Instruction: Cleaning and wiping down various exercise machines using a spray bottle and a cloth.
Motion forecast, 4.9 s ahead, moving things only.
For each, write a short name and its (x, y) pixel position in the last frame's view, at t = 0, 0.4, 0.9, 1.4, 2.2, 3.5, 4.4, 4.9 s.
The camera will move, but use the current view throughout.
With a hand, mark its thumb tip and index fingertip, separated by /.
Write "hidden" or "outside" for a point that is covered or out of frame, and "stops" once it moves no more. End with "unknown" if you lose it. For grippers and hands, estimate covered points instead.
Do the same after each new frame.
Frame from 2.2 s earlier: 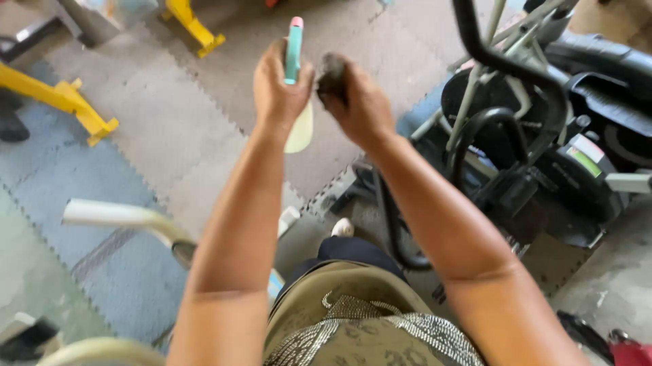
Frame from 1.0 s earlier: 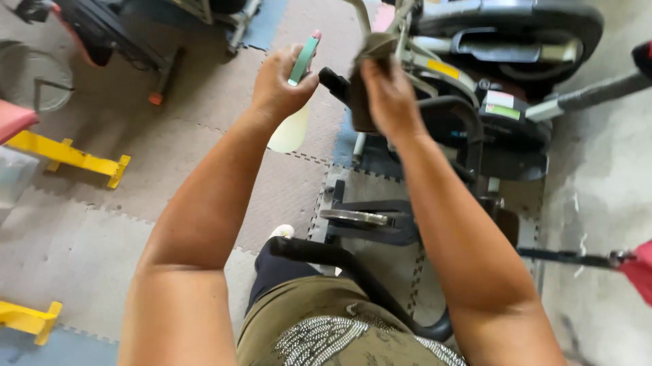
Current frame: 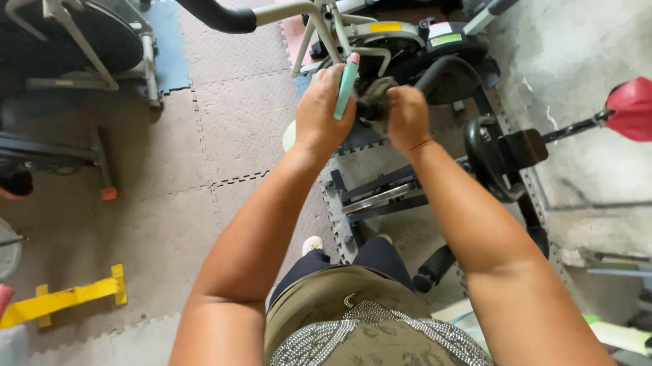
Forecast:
spray bottle with teal trigger head and pink nozzle: (328, 110) (333, 111) (330, 111) (336, 114) (356, 103) (356, 75) (391, 62) (404, 59)
dark olive-grey cleaning cloth: (377, 102) (365, 90) (386, 103) (379, 104) (398, 93) (415, 92) (452, 46) (479, 69)
left hand: (349, 96)/(345, 65) (353, 94)/(349, 64) (348, 99)/(347, 64) (349, 96)/(345, 71) (378, 93)/(377, 70) (371, 74)/(389, 56) (406, 61)/(414, 40) (419, 55)/(428, 36)
right hand: (392, 91)/(392, 102) (360, 95)/(367, 100) (399, 86)/(397, 98) (393, 100)/(388, 104) (391, 96)/(398, 81) (424, 77)/(409, 85) (436, 36)/(448, 39) (441, 48)/(442, 54)

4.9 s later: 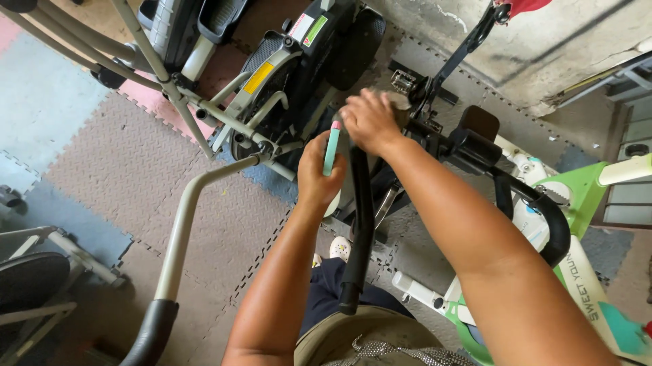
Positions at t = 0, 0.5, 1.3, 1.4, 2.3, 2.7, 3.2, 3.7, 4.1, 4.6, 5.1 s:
spray bottle with teal trigger head and pink nozzle: (329, 170) (335, 173) (326, 174) (327, 174) (324, 165) (332, 172) (304, 206) (308, 233) (274, 254) (275, 316) outside
dark olive-grey cleaning cloth: (392, 102) (389, 115) (363, 145) (362, 143) (394, 116) (369, 117) (365, 121) (364, 198) (354, 166) (357, 235) outside
left hand: (340, 156)/(333, 132) (345, 159)/(340, 136) (338, 159)/(333, 136) (339, 161)/(336, 136) (336, 153)/(330, 127) (344, 158)/(340, 132) (316, 195)/(312, 168) (322, 224)/(324, 198) (289, 245)/(291, 221) (290, 306)/(292, 284) outside
right hand: (345, 111)/(346, 104) (394, 98)/(396, 102) (378, 141)/(377, 136) (372, 142)/(367, 145) (418, 112)/(398, 112) (382, 103)/(359, 112) (366, 113)/(349, 134) (356, 221)/(382, 223) (342, 175)/(359, 178) (367, 227)/(348, 226) outside

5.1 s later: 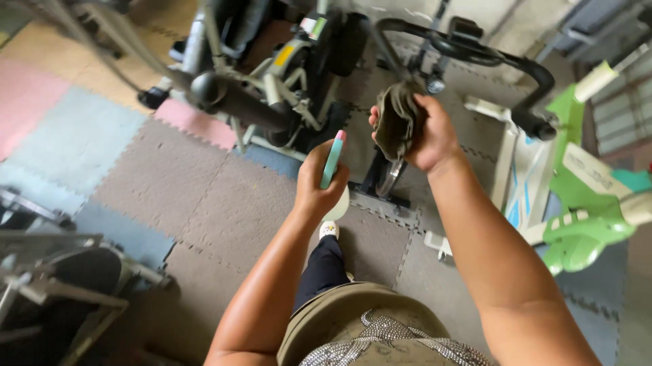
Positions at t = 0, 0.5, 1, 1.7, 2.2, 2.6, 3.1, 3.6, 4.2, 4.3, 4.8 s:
spray bottle with teal trigger head and pink nozzle: (330, 180) (260, 215) (213, 211) (198, 195) (151, 209) (132, 213) (127, 196) (124, 169) (131, 178) (129, 188) (134, 188)
dark olive-grey cleaning cloth: (397, 120) (326, 96) (281, 115) (299, 120) (265, 109) (278, 105) (308, 106) (274, 115) (237, 95) (251, 98) (235, 85)
left hand: (343, 167)/(338, 142) (274, 184)/(264, 168) (232, 179)/(219, 153) (222, 178)/(206, 166) (181, 183)/(177, 170) (163, 189)/(154, 178) (152, 172)/(151, 154) (146, 138)/(132, 127) (159, 145)/(140, 129) (157, 153)/(137, 143) (157, 155)/(125, 129)
right hand: (412, 92)/(380, 100) (353, 92)/(337, 81) (281, 122)/(273, 71) (266, 145)/(277, 113) (260, 93)/(259, 53) (252, 104)/(256, 70) (307, 110)/(279, 91) (254, 109)/(262, 103) (219, 102)/(246, 80) (232, 108)/(255, 88) (211, 94)/(234, 63)

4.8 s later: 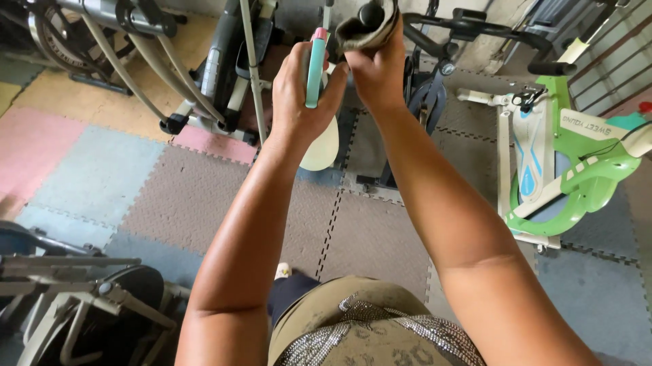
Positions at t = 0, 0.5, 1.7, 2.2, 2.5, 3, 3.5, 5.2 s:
spray bottle with teal trigger head and pink nozzle: (316, 104) (289, 84) (330, 53) (335, 54) (336, 57) (334, 60) (335, 59) (344, 47)
dark olive-grey cleaning cloth: (367, 28) (366, 90) (382, 1) (388, 7) (397, 12) (382, 28) (380, 15) (369, 22)
left hand: (341, 69)/(321, 50) (322, 62)/(301, 46) (353, 46)/(359, 17) (357, 46)/(366, 14) (362, 56)/(366, 22) (365, 54)/(365, 20) (358, 59)/(367, 19) (360, 58)/(373, 11)
right hand: (346, 39)/(368, 10) (344, 78)/(369, 72) outside (375, 2)/outside outside outside outside outside/(382, 4)

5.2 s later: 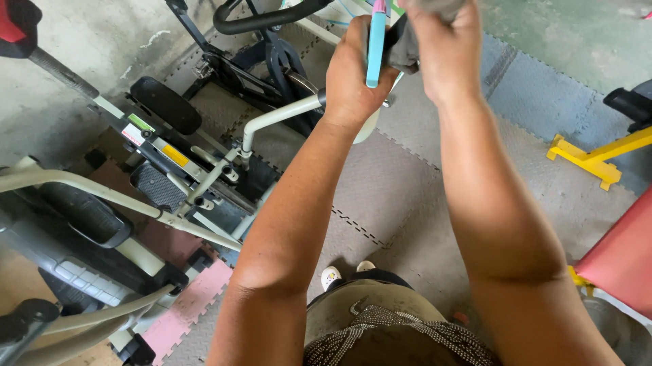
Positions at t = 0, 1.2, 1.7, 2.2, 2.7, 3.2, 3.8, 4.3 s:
spray bottle with teal trigger head and pink nozzle: (370, 79) (368, 87) (348, 75) (295, 92) (309, 86) (287, 92) (284, 99) (318, 105)
dark olive-grey cleaning cloth: (413, 30) hidden (405, 3) (417, 74) (424, 118) (382, 47) (399, 28) (385, 87)
left hand: (398, 70)/(376, 24) (396, 62)/(376, 34) (388, 54)/(367, 29) (328, 76)/(323, 62) (348, 69)/(341, 52) (317, 69)/(312, 60) (316, 78)/(311, 62) (352, 75)/(348, 69)

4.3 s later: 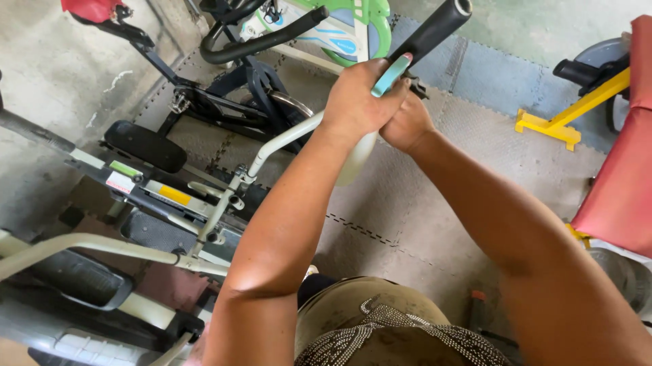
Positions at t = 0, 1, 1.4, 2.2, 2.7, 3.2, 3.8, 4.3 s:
spray bottle with teal trigger head and pink nozzle: (369, 117) (288, 127) (301, 124) (292, 124) (292, 142) (295, 174) (292, 159) (296, 157)
dark olive-grey cleaning cloth: (416, 89) (362, 94) (406, 29) (350, 95) (424, 19) (370, 79) (377, 84) (373, 95)
left hand: (405, 82)/(395, 77) (313, 102)/(310, 92) (327, 104)/(322, 103) (317, 101)/(314, 95) (316, 117)/(312, 113) (311, 147)/(305, 137) (305, 134)/(299, 125) (308, 134)/(304, 119)
right hand: (375, 107)/(367, 91) (321, 111)/(328, 104) (407, 45)/(423, 13) (352, 89)/(360, 81) (428, 19)/outside (332, 75)/(325, 82) (353, 92)/(353, 80) (362, 116)/(361, 102)

